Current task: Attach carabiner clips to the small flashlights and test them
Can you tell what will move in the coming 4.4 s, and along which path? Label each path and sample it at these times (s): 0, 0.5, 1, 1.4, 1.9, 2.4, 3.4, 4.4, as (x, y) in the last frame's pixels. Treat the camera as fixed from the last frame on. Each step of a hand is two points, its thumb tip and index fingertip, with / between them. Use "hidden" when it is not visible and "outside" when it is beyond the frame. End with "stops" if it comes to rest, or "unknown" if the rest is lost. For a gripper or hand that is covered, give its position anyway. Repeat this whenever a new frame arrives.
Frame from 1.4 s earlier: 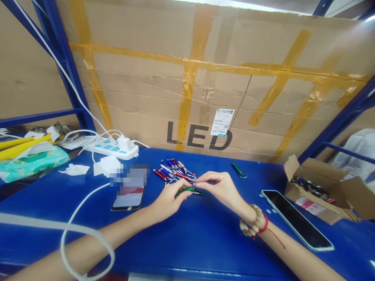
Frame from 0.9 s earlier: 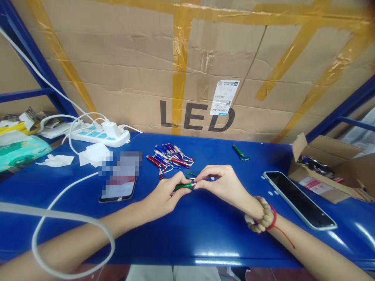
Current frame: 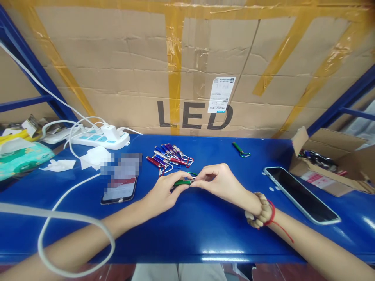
green mini flashlight: (182, 183) (182, 188) (183, 186) (182, 179) (232, 161) (351, 137) hidden hidden
left hand: (188, 183)/(193, 181) (189, 189)/(182, 191) (185, 186)/(185, 189) (190, 183)/(187, 171) (197, 198)/(205, 184) (192, 187)/(197, 182) (181, 170)/(185, 165) (181, 172)/(188, 168)
right hand: (190, 183)/(195, 185) (196, 187)/(194, 189) (190, 186)/(194, 190) (186, 179)/(181, 176) (234, 159)/(232, 156) (350, 128)/(348, 134) (190, 183)/(188, 181) unknown

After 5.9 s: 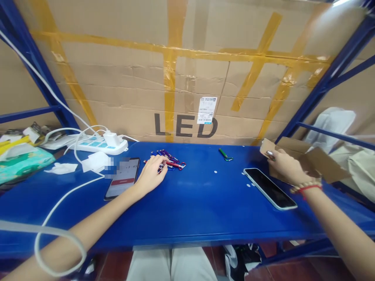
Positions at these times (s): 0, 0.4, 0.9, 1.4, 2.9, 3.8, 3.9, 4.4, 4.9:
silver mini flashlight: (271, 155) (293, 170) (235, 145) (176, 173) (175, 179) (175, 179) (175, 180) (174, 181) (191, 166)
left hand: (166, 164)/(169, 164) (169, 167)/(173, 167) (177, 172)/(180, 173) (180, 175)/(176, 177) (166, 160)/(175, 165) (166, 159)/(175, 165) (166, 159)/(175, 165) (167, 160)/(176, 165) (162, 157)/(169, 160)
right hand: (268, 158)/(269, 158) (290, 170)/(288, 171) (235, 151)/(228, 145) (181, 174)/(172, 168) (179, 184)/(170, 181) (178, 185)/(168, 181) (177, 186)/(168, 183) (178, 184)/(168, 184) (190, 172)/(185, 167)

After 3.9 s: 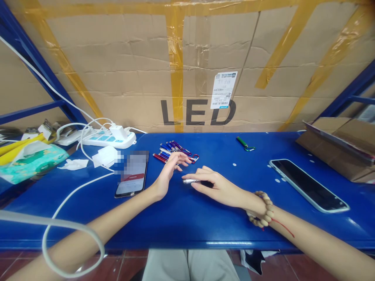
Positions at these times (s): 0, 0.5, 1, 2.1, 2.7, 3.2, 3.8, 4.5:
silver mini flashlight: (190, 181) (189, 182) (208, 161) (241, 141) stops
purple mini flashlight: hidden hidden hidden (189, 140) (198, 168) (194, 171) stops
left hand: (177, 153)/(188, 159) (178, 154)/(188, 159) (172, 151)/(180, 154) (165, 144)/(171, 147) (189, 161)/(186, 160) (176, 153)/(185, 157) stops
right hand: (192, 185)/(181, 180) (193, 182)/(180, 181) (205, 166)/(199, 160) (192, 144)/(192, 143) (197, 169)/(184, 164) (194, 174)/(184, 172) stops

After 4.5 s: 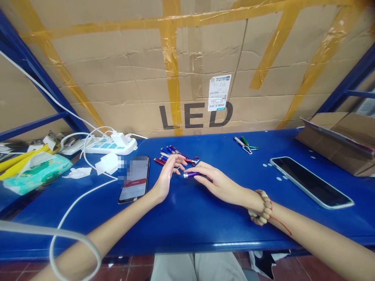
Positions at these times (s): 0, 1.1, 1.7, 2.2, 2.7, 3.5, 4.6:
purple mini flashlight: (190, 174) (192, 176) (188, 176) (191, 174) (230, 144) (239, 140) (239, 140)
purple mini flashlight: hidden hidden hidden hidden hidden (178, 148) (190, 175)
left hand: (175, 155)/(185, 160) (173, 155)/(182, 159) (177, 156)/(189, 156) (171, 154)/(185, 153) (169, 152)/(181, 152) (155, 146)/(165, 148) (176, 157)/(185, 158)
right hand: (194, 176)/(183, 173) (193, 178)/(184, 174) (196, 172)/(185, 168) (198, 169)/(187, 166) (232, 146)/(226, 147) (180, 148)/(183, 147) (191, 177)/(181, 174)

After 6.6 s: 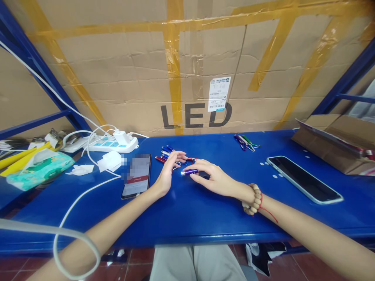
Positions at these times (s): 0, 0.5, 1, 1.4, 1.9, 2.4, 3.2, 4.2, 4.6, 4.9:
purple mini flashlight: (190, 172) (189, 172) (188, 171) (219, 148) (241, 138) stops
blue mini flashlight: hidden hidden hidden hidden hidden (182, 139) (193, 168) (191, 169) stops
left hand: (176, 153)/(186, 155) (175, 152)/(185, 155) (172, 151)/(184, 154) (169, 149)/(180, 152) (153, 141)/(163, 142) (156, 143)/(166, 145) (177, 154)/(186, 156) stops
right hand: (191, 175)/(183, 172) (193, 173)/(182, 170) (192, 172)/(183, 169) (221, 149)/(217, 148) (195, 141)/(195, 141) (180, 141)/(179, 140) (189, 172)/(181, 166) (188, 171)/(179, 166) stops

